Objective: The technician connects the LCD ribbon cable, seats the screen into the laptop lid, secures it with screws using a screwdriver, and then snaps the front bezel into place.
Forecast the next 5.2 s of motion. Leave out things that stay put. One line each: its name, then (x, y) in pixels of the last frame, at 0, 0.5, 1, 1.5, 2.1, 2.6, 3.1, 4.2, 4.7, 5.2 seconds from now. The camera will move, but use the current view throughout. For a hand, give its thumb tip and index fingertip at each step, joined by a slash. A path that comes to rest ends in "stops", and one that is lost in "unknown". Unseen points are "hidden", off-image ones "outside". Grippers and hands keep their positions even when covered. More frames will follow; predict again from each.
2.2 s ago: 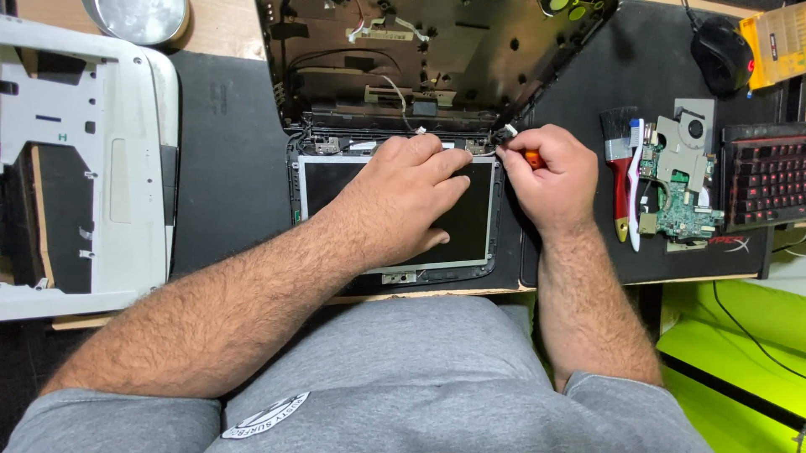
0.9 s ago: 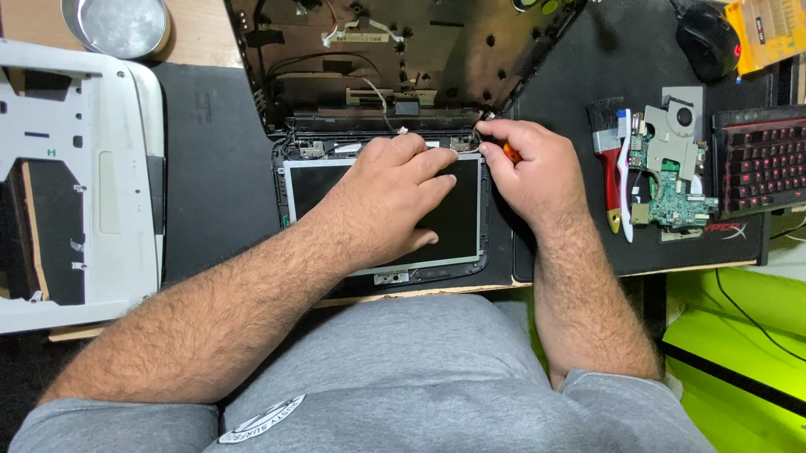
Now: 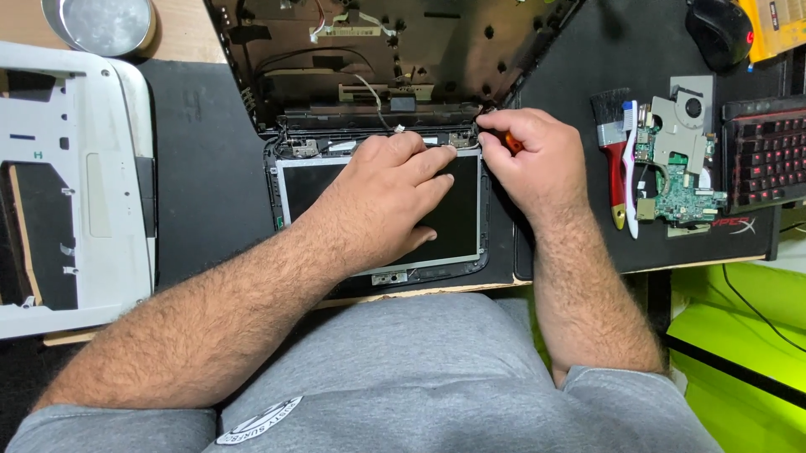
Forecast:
orange and red screwdriver: (513, 142) (514, 141) (512, 144) (505, 148) (634, 113) outside outside (557, 116) (518, 134) (513, 143)
left hand: (430, 232)/(444, 182) (429, 231)/(445, 182) (423, 227)/(439, 171) (425, 226)/(436, 167) (424, 224)/(436, 175) (437, 232)/(440, 204) (437, 229)/(439, 202) (446, 193)/(454, 149) (443, 187)/(447, 174) (440, 179)/(445, 171)
right hand: (485, 132)/(479, 115) (481, 135)/(478, 119) (475, 142)/(478, 125) (473, 138)/(475, 129) (610, 135)/(617, 105) outside outside (600, 94)/(612, 74) (549, 119)/(565, 96) (538, 133)/(555, 107)

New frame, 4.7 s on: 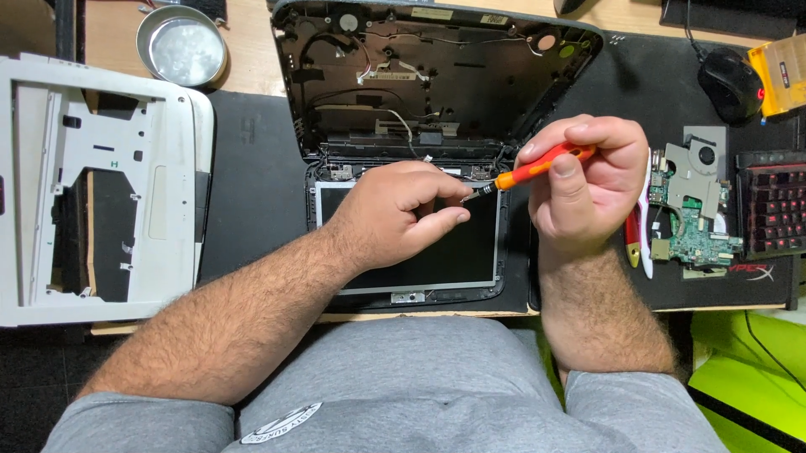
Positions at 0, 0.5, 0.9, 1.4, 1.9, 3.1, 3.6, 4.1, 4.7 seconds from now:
orange and red screwdriver: (534, 169) (529, 176) (527, 180) (506, 194) (504, 187) (320, 294) (316, 297) (288, 317) (294, 319)
left hand: (464, 213)/(468, 201) (461, 206)/(466, 198) (461, 206)/(463, 198) (456, 196)/(459, 193) (460, 205)/(457, 174) (330, 324)/(330, 292) (331, 328)/(327, 298) (330, 321)/(306, 325) (331, 322)/(314, 315)
right hand: (561, 157)/(577, 138) (551, 169)/(567, 147) (544, 182)/(565, 158) (504, 216)/(528, 185) (509, 202)/(536, 160) (325, 300)/(314, 289) (324, 304)/(308, 296) (294, 334)/(281, 321) (291, 333)/(292, 330)

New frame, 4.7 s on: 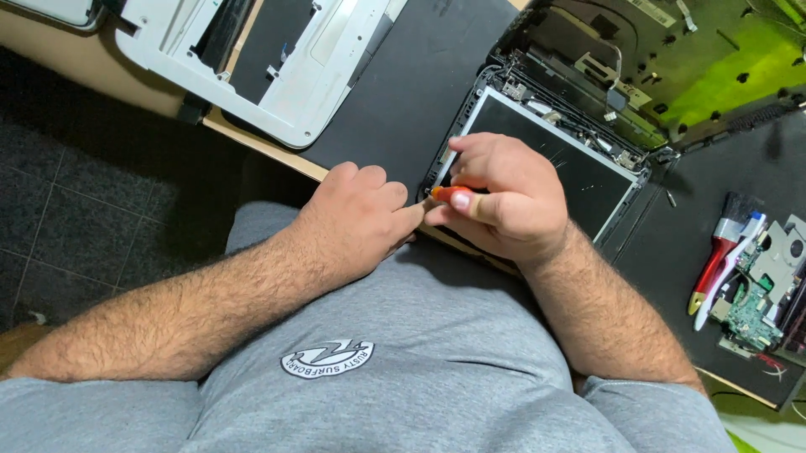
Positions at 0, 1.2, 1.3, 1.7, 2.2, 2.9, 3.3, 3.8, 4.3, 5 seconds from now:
orange and red screwdriver: (447, 194) (458, 196) (457, 197) (441, 199) outside outside outside outside (555, 178) (549, 176)
left hand: (416, 228)/(403, 214) (417, 229)/(396, 224) (416, 231)/(390, 225) (412, 229)/(391, 223) (416, 240)/(426, 205) (452, 191)/(453, 186) (453, 194)/(452, 189) (464, 190)/(466, 182) (476, 194)/(491, 170) (476, 181)/(484, 183)
right hand: (429, 207)/(446, 202) (433, 221)/(460, 211) (442, 213)/(457, 208) (438, 216)/(446, 209) outside outside outside outside (565, 182)/(588, 163) (557, 181)/(583, 162)

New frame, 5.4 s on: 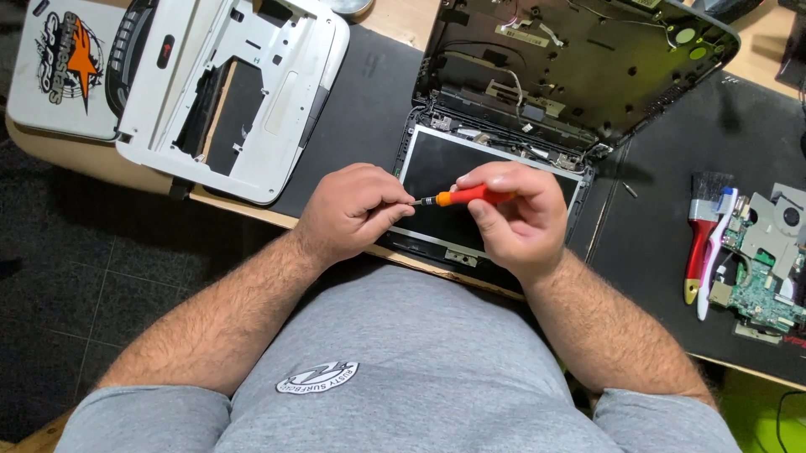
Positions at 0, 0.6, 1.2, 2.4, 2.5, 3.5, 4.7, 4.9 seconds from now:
orange and red screwdriver: (466, 195) (452, 201) (466, 192) (458, 199) (473, 185) (443, 114) (412, 113) (401, 107)
left hand: (414, 201)/(413, 204) (413, 199)/(412, 199) (410, 199)/(416, 199) (416, 205)/(415, 196) (422, 210)/(414, 170) (428, 213)/(419, 159) (427, 215)/(407, 181) (426, 223)/(416, 162)
right hand: (473, 204)/(493, 184) (452, 216)/(464, 195) (469, 198)/(481, 165) (461, 212)/(482, 183) (477, 199)/(503, 172) (451, 122)/(468, 86) (407, 122)/(416, 93) (418, 111)/(400, 81)

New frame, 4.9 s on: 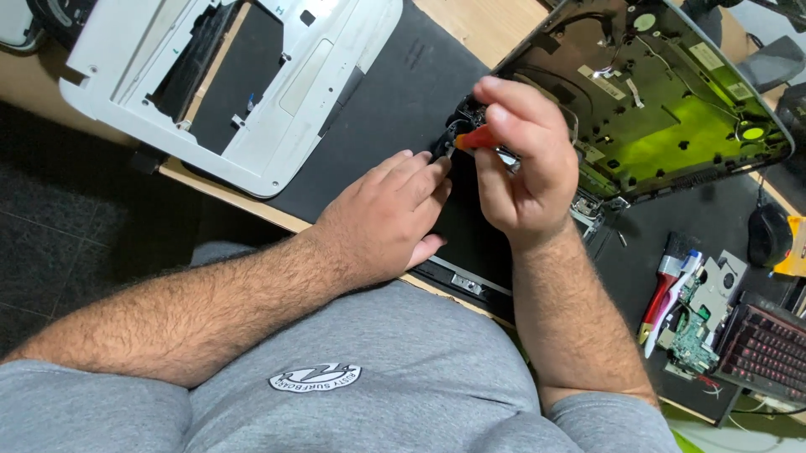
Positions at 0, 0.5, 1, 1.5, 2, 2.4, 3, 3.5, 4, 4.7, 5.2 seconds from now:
orange and red screwdriver: (476, 138) (489, 141) (479, 136) (482, 141) (474, 137) (472, 138) (696, 204) outside (735, 253) outside (768, 189)
left hand: (439, 246)/(447, 182) (446, 239)/(430, 199) (446, 240)/(431, 199) (445, 240)/(433, 195) (445, 239)/(431, 197) (443, 241)/(432, 196) (439, 246)/(450, 185) (454, 144)/(456, 135) (451, 144)/(452, 163) (450, 164)/(443, 134) (450, 169)/(448, 135)
right hand: (489, 144)/(490, 112) (467, 146)/(500, 135) (459, 139)/(480, 129) (463, 142)/(491, 132) (455, 141)/(475, 131) (457, 138)/(476, 133) (694, 200)/(764, 236) outside (719, 243)/(785, 276) outside (773, 190)/(790, 189)

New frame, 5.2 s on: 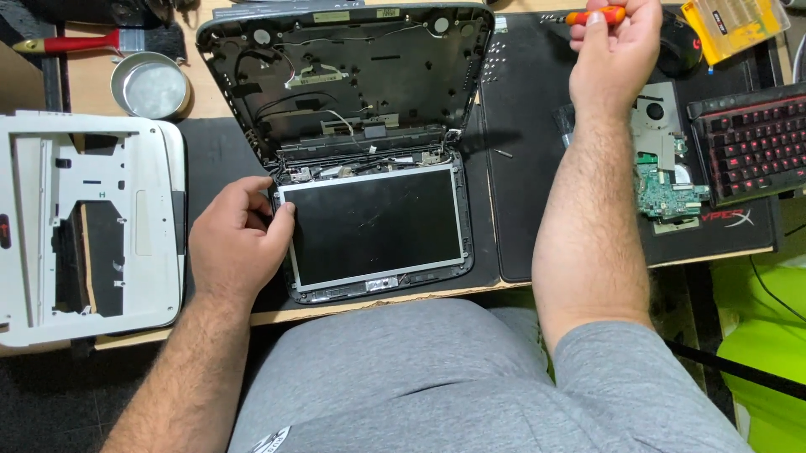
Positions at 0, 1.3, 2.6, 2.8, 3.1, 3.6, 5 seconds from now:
orange and red screwdriver: (594, 16) (603, 37) (452, 129) (448, 133) (441, 138) (428, 154) (502, 252)
left hand: (287, 209)/(272, 185) (349, 229)/(351, 213) (394, 166)/(396, 163) (394, 167)/(395, 164) (392, 164)/(395, 162) (395, 170)/(397, 166) (447, 265)/(448, 266)
right hand: (600, 13)/(610, 3) (628, 28)/(649, 2) (472, 120)/(479, 97) (465, 128)/(475, 104) (454, 138)/(468, 113) (426, 171)/(439, 140) (497, 260)/(514, 245)

